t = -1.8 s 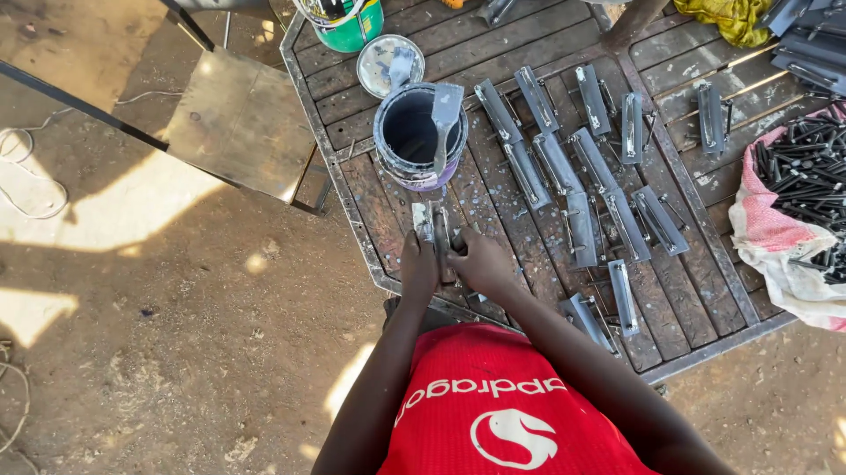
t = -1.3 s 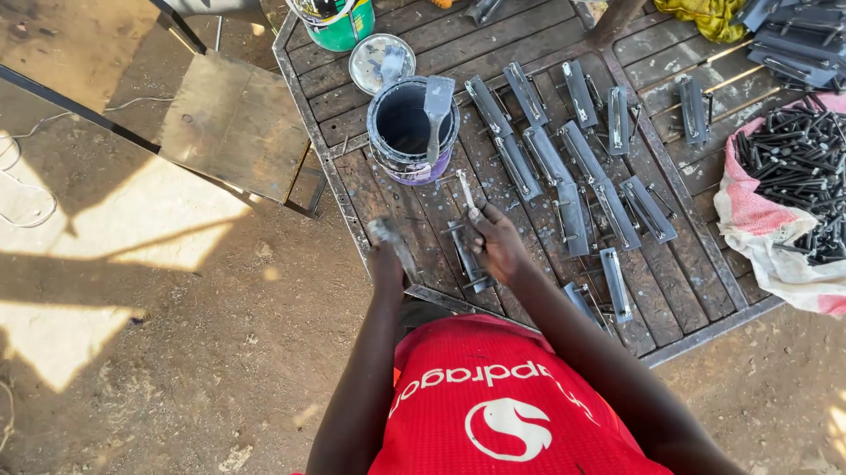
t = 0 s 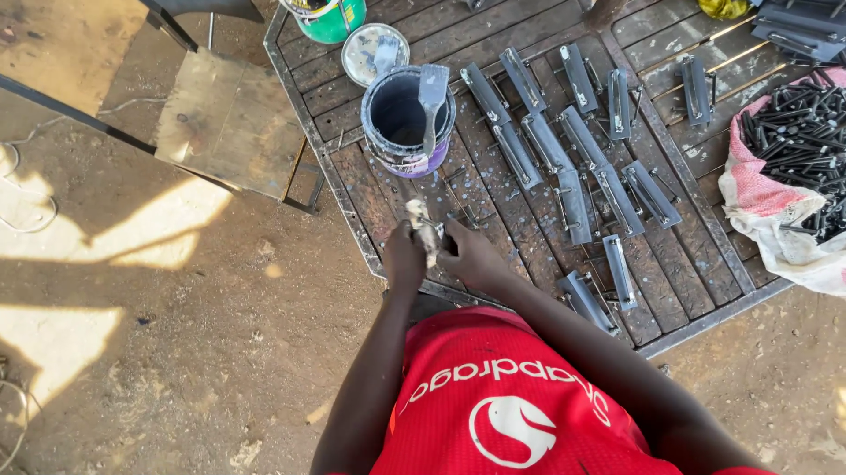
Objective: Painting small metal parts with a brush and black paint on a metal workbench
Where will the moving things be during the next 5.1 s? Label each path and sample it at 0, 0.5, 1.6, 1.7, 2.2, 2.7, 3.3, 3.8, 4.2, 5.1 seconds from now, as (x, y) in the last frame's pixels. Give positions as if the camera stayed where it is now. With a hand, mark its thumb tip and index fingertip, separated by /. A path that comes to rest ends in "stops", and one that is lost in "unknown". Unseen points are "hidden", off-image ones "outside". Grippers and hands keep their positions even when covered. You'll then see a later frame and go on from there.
metal angle bracket: (423, 232) (412, 244) (430, 208) (408, 195) (328, 147) (319, 76) (318, 62) (326, 62) (339, 77) (359, 98)
wide paintbrush coated in grey paint: (431, 103) (431, 103) (431, 103) (431, 103) (429, 93) (402, 93) (395, 107) (404, 88) (421, 92) (416, 72)
long metal bolt: hidden (447, 201) hidden hidden (439, 176) stops
left hand: (416, 233)/(417, 238) (403, 238)/(399, 235) (418, 234)/(422, 234) (399, 222)/(403, 224) (315, 177)/(321, 180) (300, 105)/(308, 113) (296, 86)/(302, 91) (297, 86)/(305, 91) (304, 93)/(313, 100) (339, 96)/(345, 112)
right hand: (439, 252)/(443, 228) (448, 216)/(453, 200) (460, 177)/(464, 170) (457, 171)/(462, 142) (438, 138)/(425, 122) (400, 101)/(402, 89) (389, 109)/(396, 103) (407, 83)/(413, 80) (431, 86)/(434, 85) (448, 43)/(444, 60)

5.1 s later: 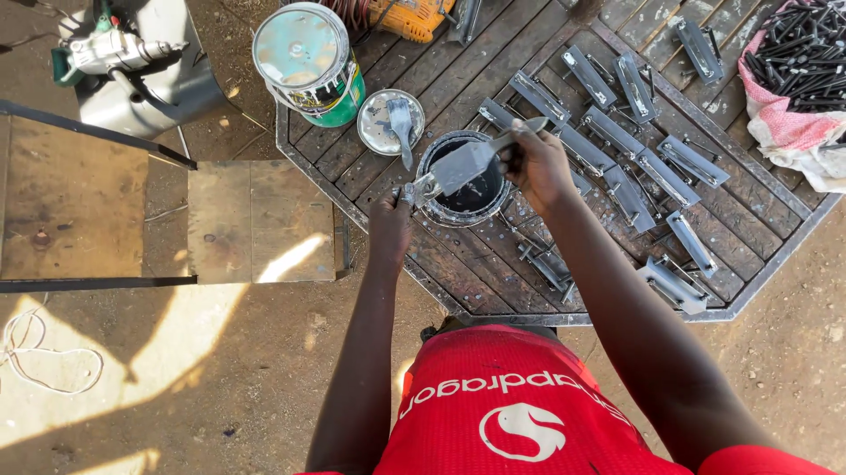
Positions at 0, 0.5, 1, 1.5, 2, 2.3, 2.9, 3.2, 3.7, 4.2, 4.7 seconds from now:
metal angle bracket: (426, 189) (432, 188) (432, 188) (430, 187) (445, 174) (443, 195) (444, 189) (452, 177) (463, 169) (460, 170) (464, 179)
wide paintbrush coated in grey paint: (484, 153) (516, 138) (516, 146) (500, 143) (489, 181) (537, 126) (537, 138) (496, 189) (494, 195) (521, 177) (561, 146)
left hand: (407, 194)/(416, 206) (387, 200)/(399, 211) (390, 197)/(401, 206) (394, 197)/(404, 209) (410, 209)/(409, 221) (412, 222)/(407, 235) (412, 220)/(411, 228) (419, 220)/(423, 222) (428, 214)/(428, 215) (427, 211)/(430, 211) (430, 218)/(433, 214)
right hand: (514, 122)/(510, 135) (547, 114)/(541, 125) (549, 126)/(546, 136) (526, 120)/(524, 132) (517, 159)/(510, 158) (553, 120)/(547, 122) (568, 128)/(557, 131) (524, 167)/(516, 166) (522, 172)/(517, 173) (554, 161)/(547, 161) (593, 138)/(583, 139)

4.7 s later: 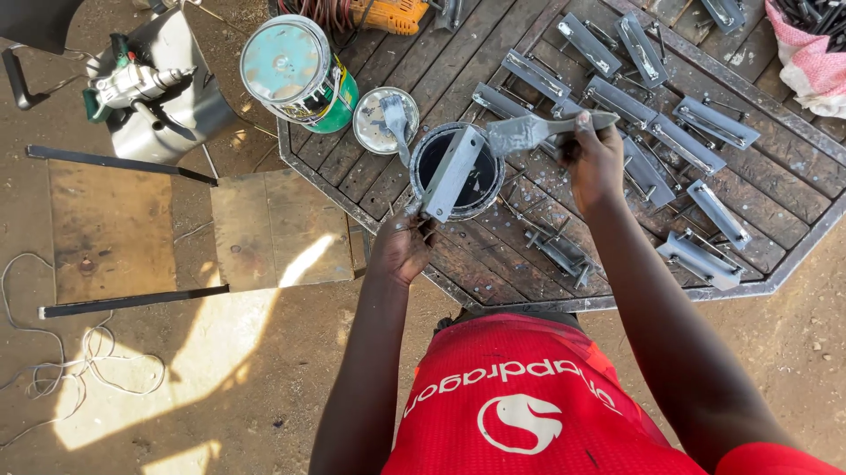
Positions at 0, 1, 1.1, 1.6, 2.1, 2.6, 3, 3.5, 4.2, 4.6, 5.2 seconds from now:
metal angle bracket: (452, 173) (456, 205) (456, 210) (457, 193) (461, 188) (467, 201) (466, 203) (454, 173) (446, 176) (445, 174) (450, 179)
wide paintbrush coated in grey paint: (545, 129) (509, 162) (499, 166) (536, 127) (588, 114) (558, 169) (537, 152) (541, 147) (525, 157) (542, 163) (495, 159)
left hand: (422, 215)/(425, 211) (436, 218)/(438, 225) (435, 220)/(437, 225) (426, 222)/(430, 223) (423, 218)/(424, 211) (450, 210)/(444, 211) (462, 211)/(452, 210) (437, 185)/(425, 200) (427, 207)/(430, 212) (423, 213)/(425, 214) (438, 201)/(445, 198)
right hand: (580, 116)/(571, 118) (543, 130)/(538, 137) (521, 139)/(519, 145) (569, 103)/(563, 113) (608, 103)/(612, 106) (480, 196)/(473, 187) (467, 207)/(474, 199) (466, 187)/(473, 181) (518, 194)/(513, 161) (544, 141)/(559, 135) (519, 123)/(526, 121)

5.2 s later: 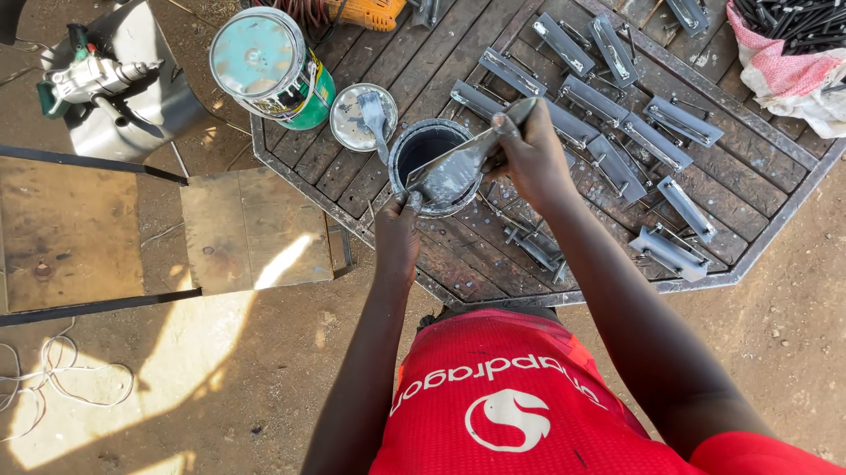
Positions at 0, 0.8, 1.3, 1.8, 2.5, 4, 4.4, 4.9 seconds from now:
metal angle bracket: (431, 174) (417, 174) (370, 182) (395, 175) (409, 180) (424, 177) (422, 175) (413, 163)
wide paintbrush coated in grey paint: (476, 153) (511, 131) (428, 156) (488, 145) (455, 153) (453, 148) (433, 154) (474, 134)
left hand: (418, 196)/(426, 193) (378, 200)/(385, 205) (337, 213)/(345, 216) (360, 204)/(369, 205) (386, 202)/(393, 205) (393, 194)/(408, 196) (388, 182)/(404, 188) (384, 192)/(394, 196)
right hand: (499, 117)/(505, 115) (522, 119)/(525, 115) (429, 164)/(428, 153) (506, 126)/(509, 131) (468, 130)/(469, 132) (479, 148)/(474, 134) (450, 157)/(447, 141) (492, 146)/(489, 131)

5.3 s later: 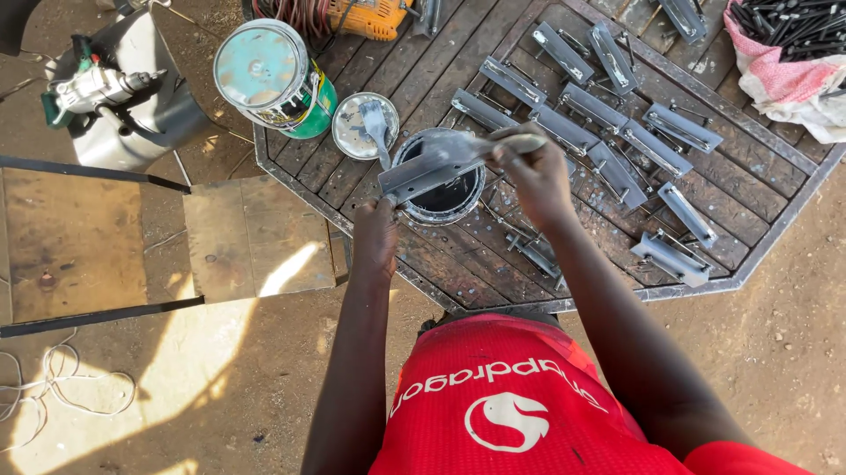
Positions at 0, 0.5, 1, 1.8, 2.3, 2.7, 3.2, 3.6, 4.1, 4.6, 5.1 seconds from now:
metal angle bracket: (423, 175) (433, 170) (435, 168) (428, 166) (424, 174) (426, 167) (432, 167) (435, 175) (410, 173) (365, 200) (383, 196)
wide paintbrush coated in grey paint: (481, 146) (520, 129) (543, 122) (548, 121) (474, 164) (581, 137) (558, 140) (546, 152) (534, 147) (430, 156) (472, 152)
left hand: (394, 202)/(400, 207) (397, 203)/(401, 206) (396, 203)/(401, 205) (386, 204)/(393, 203) (400, 194)/(413, 199) (380, 202)/(383, 196) (391, 207)/(392, 208) (392, 211)/(396, 218) (376, 212)/(378, 213) (335, 246)/(343, 247) (350, 234)/(358, 234)
right hand: (498, 153)/(494, 142) (539, 131)/(536, 124) (568, 122)/(566, 114) (574, 120)/(573, 110) (494, 141)/(492, 140) (610, 125)/(613, 127) (593, 134)/(591, 137) (573, 143)/(569, 142) (544, 148)/(545, 138) (427, 164)/(437, 152) (488, 145)/(484, 140)

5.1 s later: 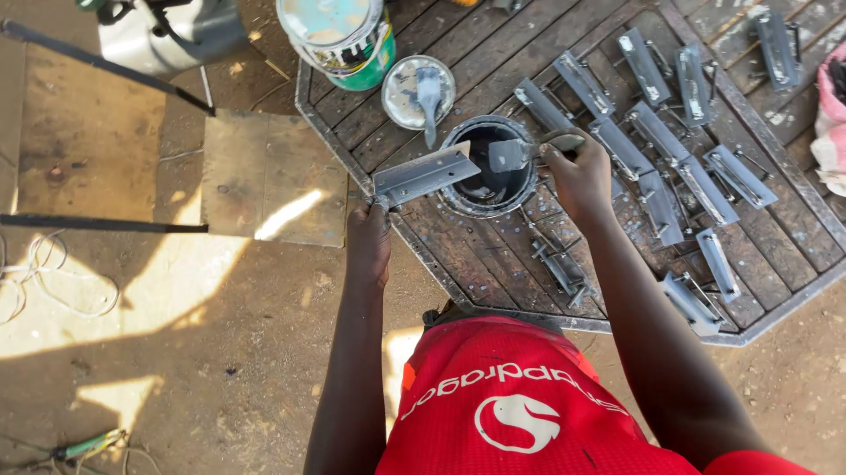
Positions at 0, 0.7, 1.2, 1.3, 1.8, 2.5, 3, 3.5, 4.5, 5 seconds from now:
metal angle bracket: (424, 175) (476, 168) (476, 166) (465, 171) (469, 166) (459, 161) (453, 154) (466, 159) (472, 156) (471, 166)
wide paintbrush coated in grey paint: (529, 152) (490, 168) (491, 171) (512, 166) (529, 162) (509, 152) (542, 136) (546, 134) (609, 134) (518, 170)
left hand: (382, 207)/(390, 209) (444, 187)/(452, 193) (435, 186)/(442, 192) (431, 188)/(436, 193) (427, 188)/(435, 192) (418, 181)/(427, 189) (416, 176)/(426, 183) (430, 173)/(438, 182) (427, 177)/(434, 176) (436, 193)/(445, 199)
right hand: (548, 149)/(544, 142) (509, 172)/(510, 159) (508, 180)/(506, 163) (529, 173)/(527, 156) (550, 164)/(552, 150) (527, 159)/(525, 142) (564, 146)/(564, 127) (578, 134)/(573, 120) (636, 141)/(636, 126) (548, 157)/(546, 152)

